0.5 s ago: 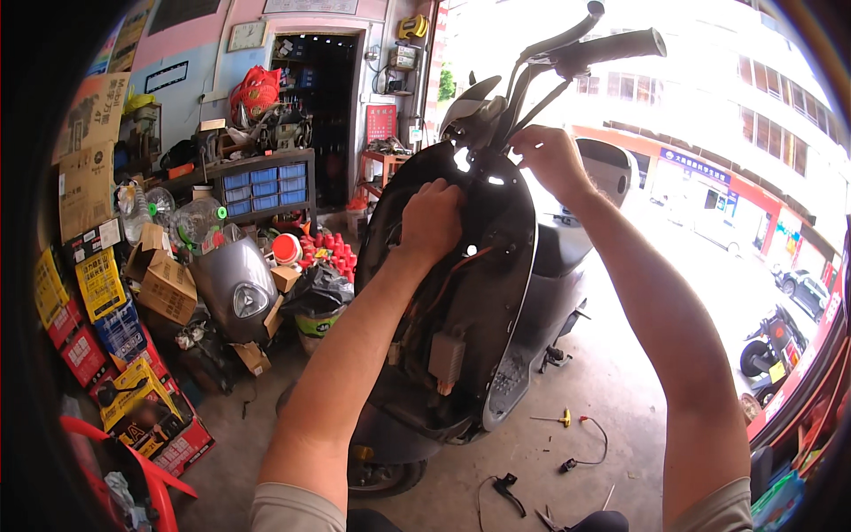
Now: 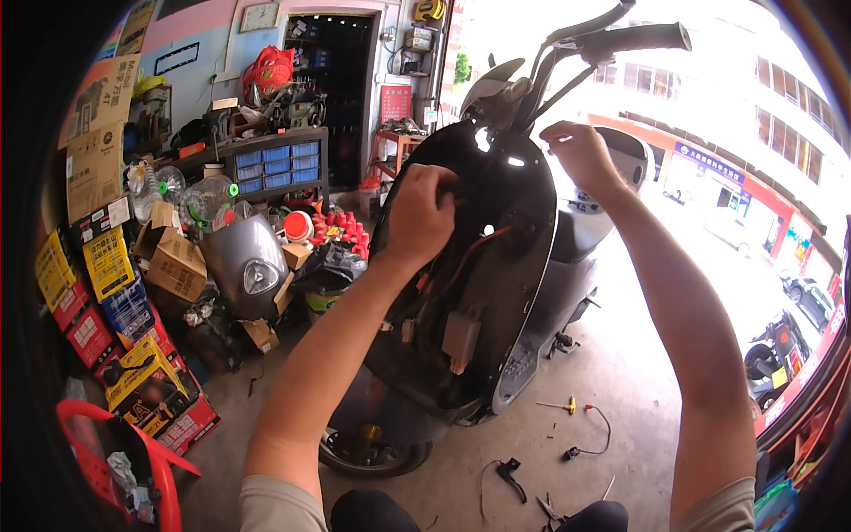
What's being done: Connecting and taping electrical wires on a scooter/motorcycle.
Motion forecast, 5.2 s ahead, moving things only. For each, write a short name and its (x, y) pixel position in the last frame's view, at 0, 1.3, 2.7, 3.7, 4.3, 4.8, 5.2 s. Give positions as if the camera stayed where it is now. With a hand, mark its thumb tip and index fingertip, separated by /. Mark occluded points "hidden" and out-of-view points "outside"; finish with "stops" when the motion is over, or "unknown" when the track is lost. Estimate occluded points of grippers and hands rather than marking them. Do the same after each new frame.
red wire bundle with plastic connectors: hidden (434, 208) (434, 208) (442, 202) (448, 201) (452, 202) (459, 204)
left hand: (446, 193)/(449, 179) (386, 264)/(386, 254) (421, 258)/(419, 248) (434, 204)/(425, 198) (443, 204)/(437, 199) (439, 207)/(434, 199) (445, 227)/(446, 217)
right hand: (558, 142)/(543, 137) (571, 384)/(561, 381) (471, 297)/(465, 282) (522, 255)/(515, 241) (522, 249)/(517, 236) (520, 220)/(516, 208) (492, 185)/(488, 178)

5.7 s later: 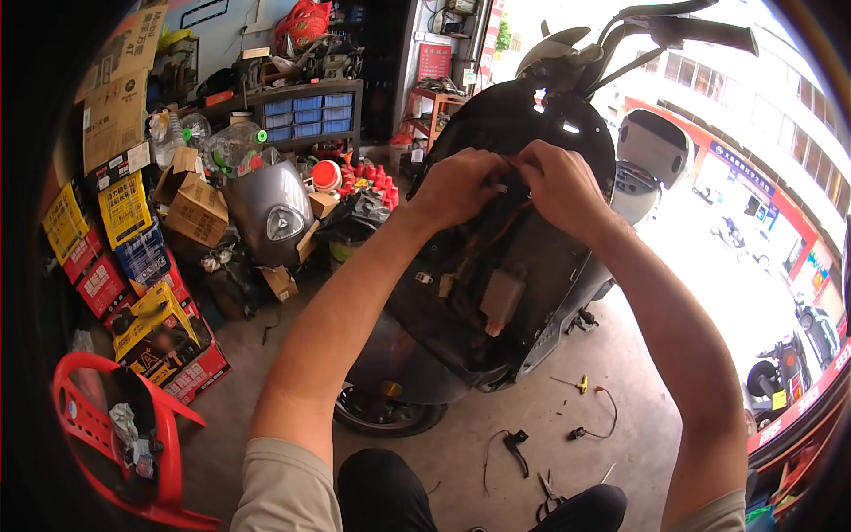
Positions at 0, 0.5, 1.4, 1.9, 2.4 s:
left hand: (499, 189)/(502, 171) (499, 187)/(499, 166) (503, 183)/(500, 165) (504, 178)/(499, 163) (505, 174)/(496, 165)
right hand: (526, 167)/(525, 163) (514, 182)/(514, 175) (509, 163)/(517, 165) (521, 152)/(524, 153) (513, 167)/(524, 172)

